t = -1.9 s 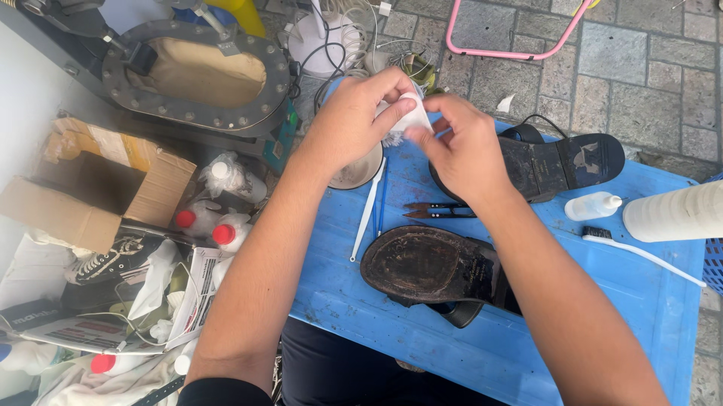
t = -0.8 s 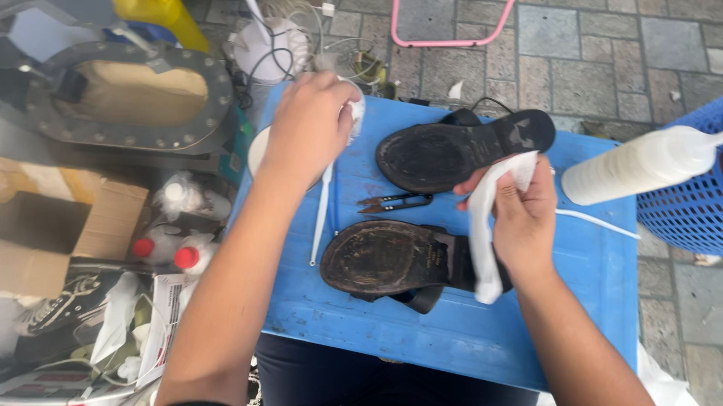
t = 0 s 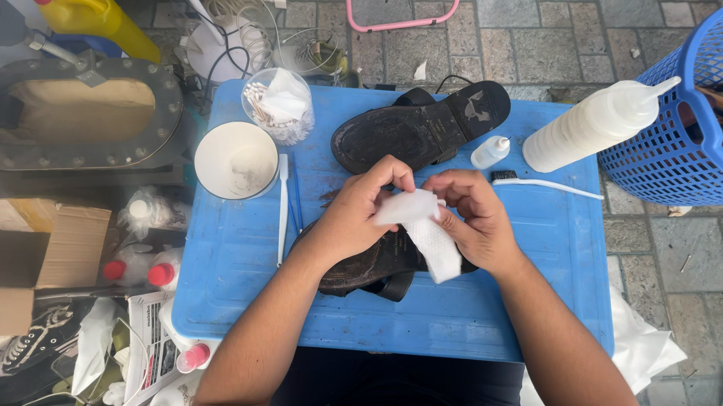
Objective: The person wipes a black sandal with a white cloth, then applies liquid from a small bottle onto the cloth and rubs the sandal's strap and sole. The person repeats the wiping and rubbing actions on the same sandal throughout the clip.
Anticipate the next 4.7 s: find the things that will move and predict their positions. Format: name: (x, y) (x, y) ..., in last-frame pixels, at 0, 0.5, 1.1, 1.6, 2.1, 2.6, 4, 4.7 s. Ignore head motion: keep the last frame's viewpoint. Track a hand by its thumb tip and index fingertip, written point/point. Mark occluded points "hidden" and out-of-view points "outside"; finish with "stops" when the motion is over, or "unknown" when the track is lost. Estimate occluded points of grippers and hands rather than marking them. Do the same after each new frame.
white wiping cloth: (424, 228) (419, 235) (425, 234) (418, 224) (432, 223) (422, 208) (394, 204) (398, 207)
small clear dropper bottle: (490, 152) (490, 152) (490, 152) (490, 152) (490, 152) (490, 152) (456, 199) (462, 201)
left hand: (409, 213)/(409, 188) (404, 222)/(414, 200) (404, 229)/(413, 216) (421, 224)/(416, 195) (408, 231)/(425, 215) (416, 209)/(405, 188) (398, 192)/(386, 182) (401, 216)/(405, 194)
right hand: (432, 213)/(435, 183) (435, 216)/(438, 200) (452, 209)/(431, 207) (429, 211)/(444, 198) (450, 206)/(443, 202) (435, 214)/(456, 193) (445, 221)/(452, 183) (451, 221)/(459, 188)

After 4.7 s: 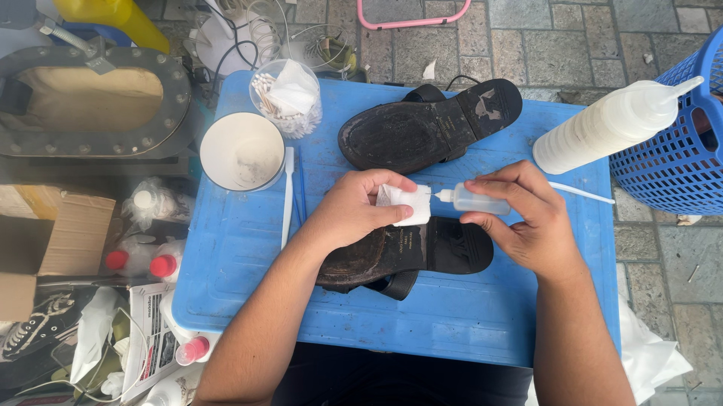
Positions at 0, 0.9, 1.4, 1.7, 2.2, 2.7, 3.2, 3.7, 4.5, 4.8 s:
left hand: (410, 213)/(414, 191) (412, 215)/(412, 194) (402, 211)/(412, 187) (404, 215)/(415, 190) (407, 204)/(414, 179) (406, 197)/(411, 173) (405, 198)/(410, 175) (407, 204)/(415, 180) (403, 196)/(410, 172) (402, 196)/(410, 173)
right hand: (461, 221)/(471, 187) (459, 217)/(469, 187) (457, 228)/(460, 197) (456, 220)/(464, 189) (455, 226)/(463, 195) (459, 230)/(462, 199) (465, 224)/(473, 194) (460, 215)/(471, 186) (453, 231)/(456, 201) (461, 224)/(468, 194)

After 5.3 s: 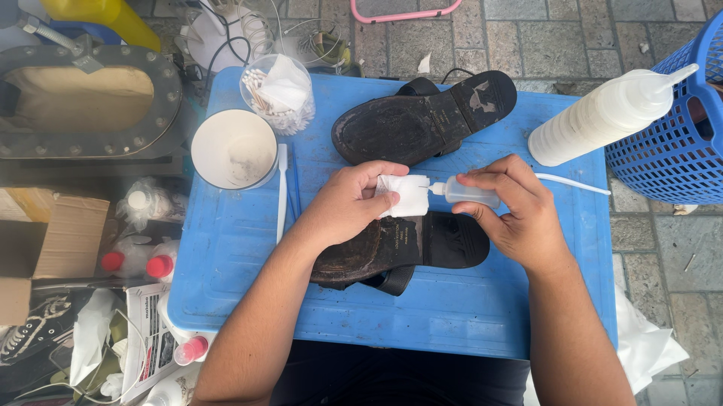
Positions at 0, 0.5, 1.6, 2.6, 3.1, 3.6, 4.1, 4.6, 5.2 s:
white wiping cloth: (406, 195) (404, 193) (427, 208) (387, 239) (383, 244) (390, 223) (398, 237) (399, 255) (397, 235)
small clear dropper bottle: (467, 191) (468, 180) (492, 159) stops
left hand: (398, 197)/(408, 173) (397, 198)/(406, 173) (419, 219)/(420, 194) (380, 303)/(355, 203) (381, 302)/(358, 204) (379, 302)/(358, 205) (380, 296)/(365, 206) (380, 302)/(379, 209) (383, 303)/(380, 209)
right hand: (453, 211)/(462, 180) (462, 198)/(477, 169) (433, 228)/(430, 213) (395, 261)/(390, 240) (394, 260)/(391, 248) (393, 238)/(393, 222) (405, 251)/(403, 237) (408, 260)/(401, 252) (401, 245)/(398, 232)

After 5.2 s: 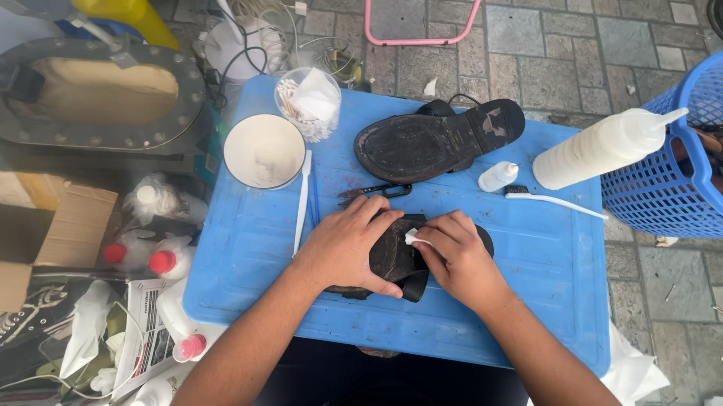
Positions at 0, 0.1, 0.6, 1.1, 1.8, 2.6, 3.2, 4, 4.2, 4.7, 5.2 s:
white wiping cloth: (413, 237) (412, 250) (413, 260) (417, 259) (442, 234) (435, 241) (427, 237) (428, 236) (430, 256) (433, 255) (436, 253)
right hand: (417, 246)/(415, 234) (419, 266)/(414, 251) (421, 274)/(417, 261) (421, 271)/(418, 258) (432, 244)/(438, 226) (428, 243)/(427, 235) (430, 244)/(430, 234) (429, 240)/(429, 232) (433, 270)/(430, 258) (432, 267)/(432, 256) (437, 271)/(433, 258)

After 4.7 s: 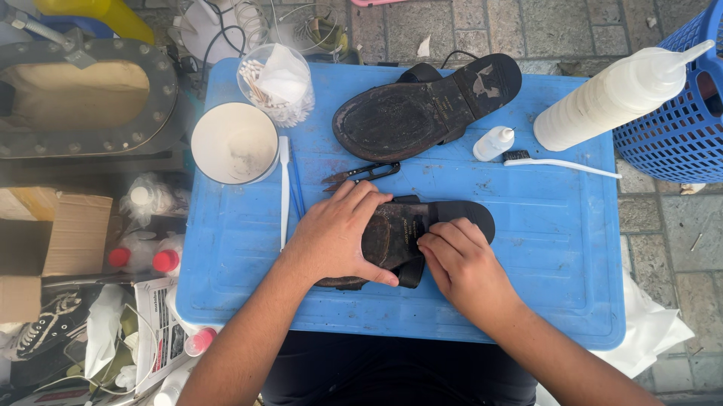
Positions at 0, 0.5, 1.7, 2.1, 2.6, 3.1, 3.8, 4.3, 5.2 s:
white wiping cloth: (424, 240) (427, 238) hidden hidden hidden hidden hidden hidden (443, 240)
right hand: (424, 253)/(422, 242) (428, 257)/(423, 244) (422, 243)/(423, 233) (423, 251)/(423, 239) (424, 239)/(423, 231) (424, 233)/(422, 226) (425, 244)/(424, 234) stops

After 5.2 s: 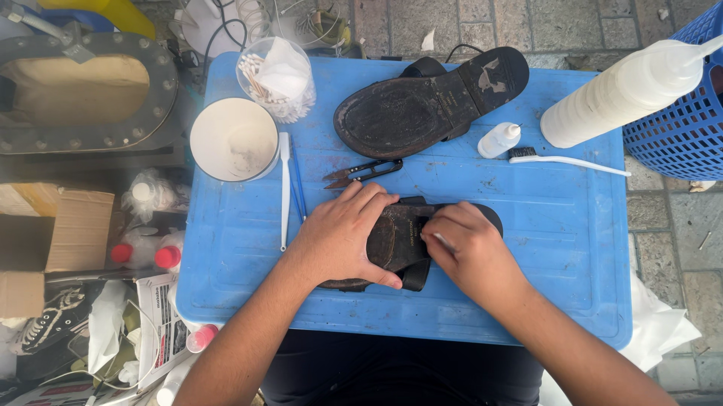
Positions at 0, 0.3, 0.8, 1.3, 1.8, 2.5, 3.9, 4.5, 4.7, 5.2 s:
white wiping cloth: (441, 238) (452, 229) (472, 214) (479, 207) (481, 196) (455, 208) (462, 205) (424, 181) (408, 177) (405, 183)
small clear dropper bottle: (498, 140) (498, 140) (498, 140) (498, 140) (498, 140) (498, 140) (498, 140) (498, 140) (498, 140) (483, 168)
left hand: (398, 296)/(388, 200) (398, 297)/(388, 202) (399, 301)/(392, 199) (431, 220)/(421, 204) (435, 212)/(424, 205) (411, 244)/(410, 194) (441, 213)/(437, 199) (417, 186)/(412, 179) (406, 183)/(394, 184) (400, 174)/(397, 169)
right hand: (426, 242)/(427, 233) (427, 241)/(426, 232) (475, 194)/(472, 195) (496, 188)/(488, 177) (496, 183)/(487, 175) (460, 211)/(454, 197) (473, 203)/(475, 190) (499, 169)/(548, 143) (487, 163)/(532, 115) (462, 190)/(487, 151)

